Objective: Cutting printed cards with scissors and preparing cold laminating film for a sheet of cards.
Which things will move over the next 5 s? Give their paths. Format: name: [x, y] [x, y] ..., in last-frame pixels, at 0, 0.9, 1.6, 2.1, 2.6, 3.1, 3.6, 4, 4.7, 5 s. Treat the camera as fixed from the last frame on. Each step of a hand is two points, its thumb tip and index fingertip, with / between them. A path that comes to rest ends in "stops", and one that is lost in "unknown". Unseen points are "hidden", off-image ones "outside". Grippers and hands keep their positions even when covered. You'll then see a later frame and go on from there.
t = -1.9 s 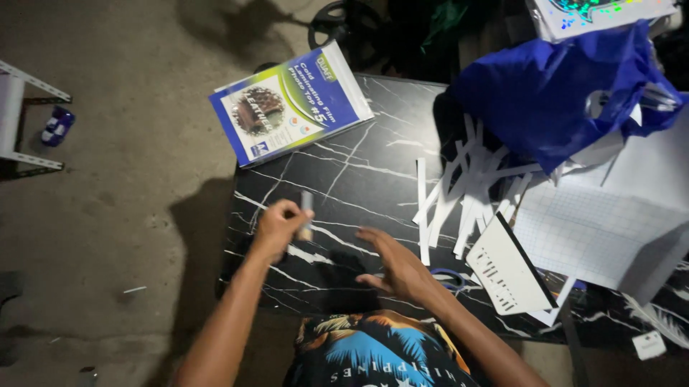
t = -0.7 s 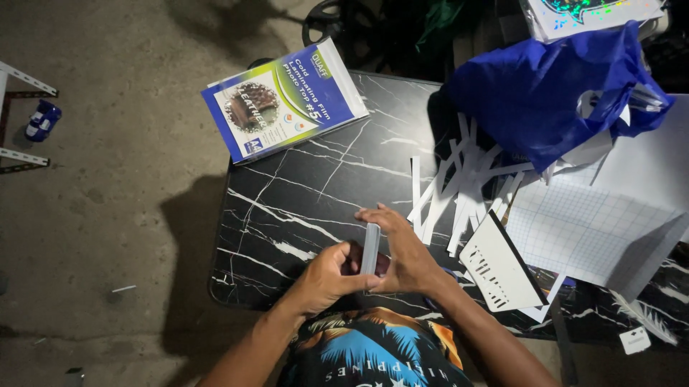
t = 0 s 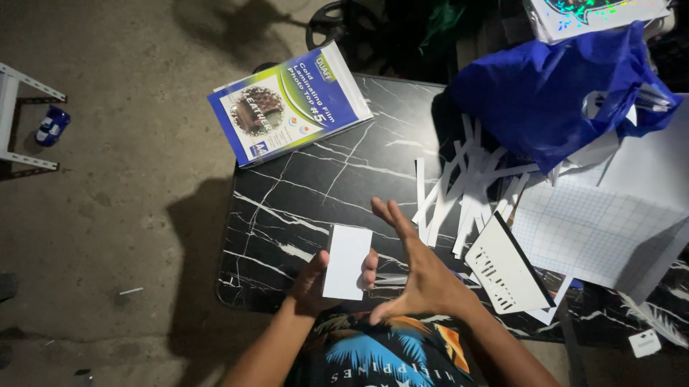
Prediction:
stack of printed business cards: [348, 262] [365, 243] [356, 228] [357, 236] [370, 247] [367, 268] [370, 269] [370, 266] [373, 254] [366, 246]
left hand: [322, 254]/[368, 248] [355, 265]/[355, 247] [339, 235]/[343, 230] [347, 241]/[340, 243] [367, 257]/[357, 248] [369, 275]/[373, 256] [374, 276]/[375, 264] [374, 271]/[371, 257] [367, 268]/[370, 253] [356, 252]/[348, 251]
right hand: [376, 333]/[394, 202] [379, 259]/[374, 245] [384, 235]/[378, 227] [373, 252]/[370, 214] [366, 268]/[364, 224] [357, 301]/[354, 239] [359, 299]/[353, 246] [372, 284]/[367, 236] [372, 272]/[372, 233] [367, 269]/[366, 221]

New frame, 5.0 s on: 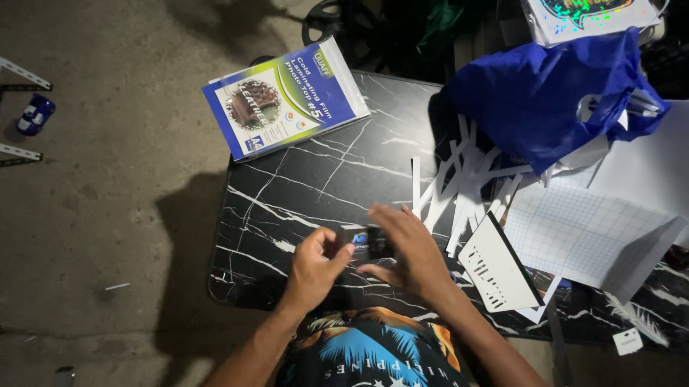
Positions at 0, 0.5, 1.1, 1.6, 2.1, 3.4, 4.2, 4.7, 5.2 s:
stack of printed business cards: [364, 243] [349, 235] [255, 198] [254, 199] [254, 207] stops
blue pack of cold laminating film: [286, 100] [286, 100] [286, 100] [286, 100] [286, 100] [374, 187] [395, 237] [398, 256] [392, 256]
left hand: [353, 250]/[344, 248] [332, 242]/[331, 232] [241, 203]/[242, 204] [233, 209]/[225, 221] [221, 176]/[222, 187] [316, 165]/[323, 150] [355, 259]/[347, 231] [356, 289]/[358, 249] [361, 291]/[362, 257]
right hand: [364, 267]/[364, 219] [375, 236]/[372, 232] [359, 254]/[358, 240] [366, 262]/[366, 251] [385, 263]/[385, 251] [404, 205]/[414, 176] [418, 260]/[411, 247] [423, 289]/[408, 269] [423, 273]/[422, 264]

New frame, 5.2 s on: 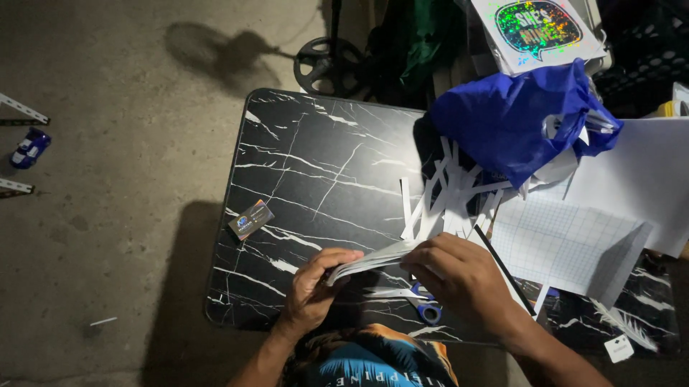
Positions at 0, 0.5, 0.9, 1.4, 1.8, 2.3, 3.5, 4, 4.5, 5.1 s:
blue pack of cold laminating film: [382, 258] [389, 257] [391, 257] [384, 272] [386, 274] [374, 251] [364, 254] [381, 252] [360, 210] [362, 209]
white laminating sheet with grid backing: hidden hidden [363, 281] [373, 297] [380, 294] [364, 256] [368, 249] [408, 230] [559, 92] [476, 217]
left hand: [354, 291]/[354, 258] [348, 288]/[352, 256] [347, 281]/[352, 256] [353, 296]/[358, 268] [358, 301]/[360, 266] [326, 294]/[349, 244] [353, 255]/[359, 241] [359, 251]/[364, 238] [318, 178]/[323, 181] [309, 158]/[299, 134]
right hand: [410, 271]/[409, 263] [398, 279]/[402, 270] [399, 312]/[394, 286] [402, 282]/[407, 270] [419, 288]/[417, 279] [402, 267]/[390, 253] [390, 248]/[380, 234] [446, 214]/[434, 203] [688, 134]/[678, 119] [534, 260]/[532, 253]

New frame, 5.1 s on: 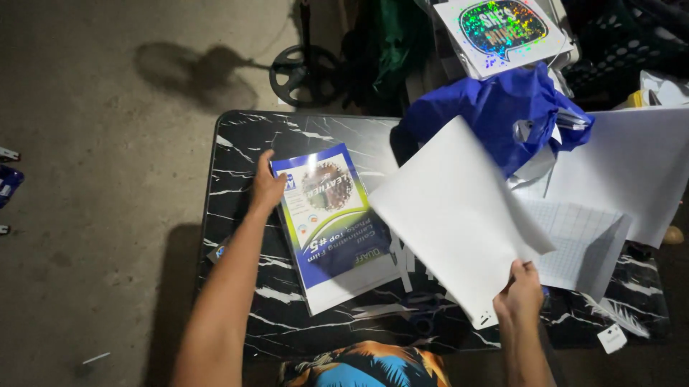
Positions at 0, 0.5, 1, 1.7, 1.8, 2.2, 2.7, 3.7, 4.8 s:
blue pack of cold laminating film: [337, 226] [335, 225] [344, 231] [331, 227] [309, 211] [253, 147] [257, 143] [249, 142] [249, 142]
white laminating sheet with grid backing: [458, 220] [449, 244] [452, 242] [457, 241] [457, 238] [444, 237] [407, 240] [306, 234] [303, 231]
left hand: [283, 174]/[271, 151] [299, 174]/[294, 158] [308, 212]/[301, 171] [288, 188]/[296, 176] [260, 173]/[266, 161] [202, 174]/[198, 162] [213, 169]/[180, 169] [241, 256]/[252, 248] [252, 265]/[264, 252]
right hand: [518, 261]/[515, 254] [512, 278]/[512, 272] [513, 278]/[516, 274] [515, 279]/[518, 275] [516, 278]/[518, 273] [505, 271]/[506, 265] [471, 271]/[469, 262] [366, 296]/[371, 263] [376, 234]/[378, 213]

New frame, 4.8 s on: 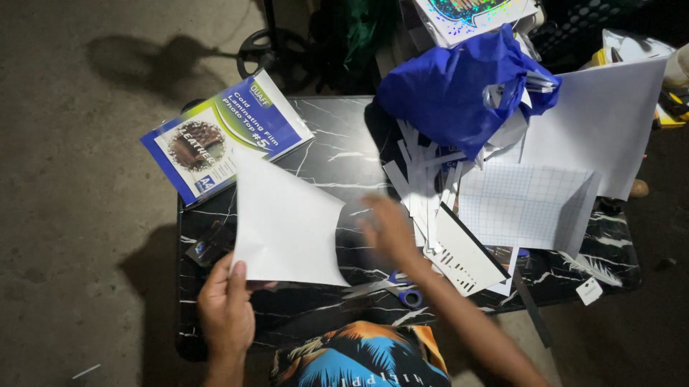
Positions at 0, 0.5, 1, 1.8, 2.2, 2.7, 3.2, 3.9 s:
white laminating sheet with grid backing: [286, 226] [314, 212] [318, 208] [314, 209] [316, 206] [281, 224] [318, 235] [302, 246]
left hand: [237, 264]/[248, 250] [289, 274]/[296, 267] [303, 278]/[314, 265] [312, 277]/[312, 277] [319, 278]/[319, 278] [297, 292]/[289, 286] [392, 267]/[382, 261] [361, 250]/[358, 252]
right hand: [361, 221]/[362, 201] [303, 280]/[301, 259] [313, 283]/[316, 268] [319, 289]/[317, 278] [328, 284]/[325, 278] [305, 296]/[300, 284] [399, 268]/[400, 262] [368, 254]/[372, 249]

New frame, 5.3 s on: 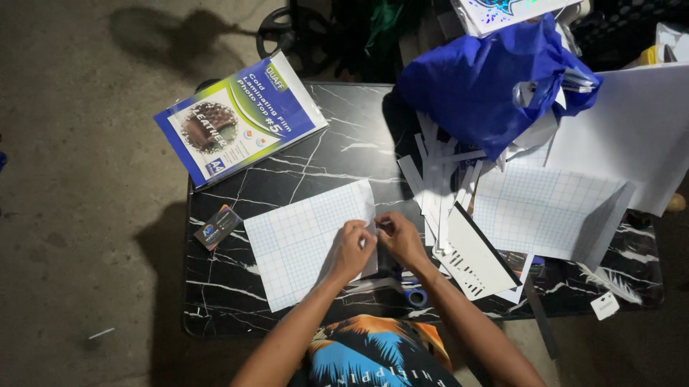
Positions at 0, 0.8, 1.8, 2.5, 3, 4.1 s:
left hand: [376, 242]/[371, 245] [381, 222]/[371, 221] [369, 227]/[362, 230] [356, 214]/[348, 205] [358, 239]/[351, 205] [363, 237]/[350, 200]
right hand: [379, 232]/[380, 221] [381, 230]/[384, 218] [372, 224]/[366, 206] [377, 218]/[370, 204] [369, 225]/[361, 203] [386, 285]/[376, 261]

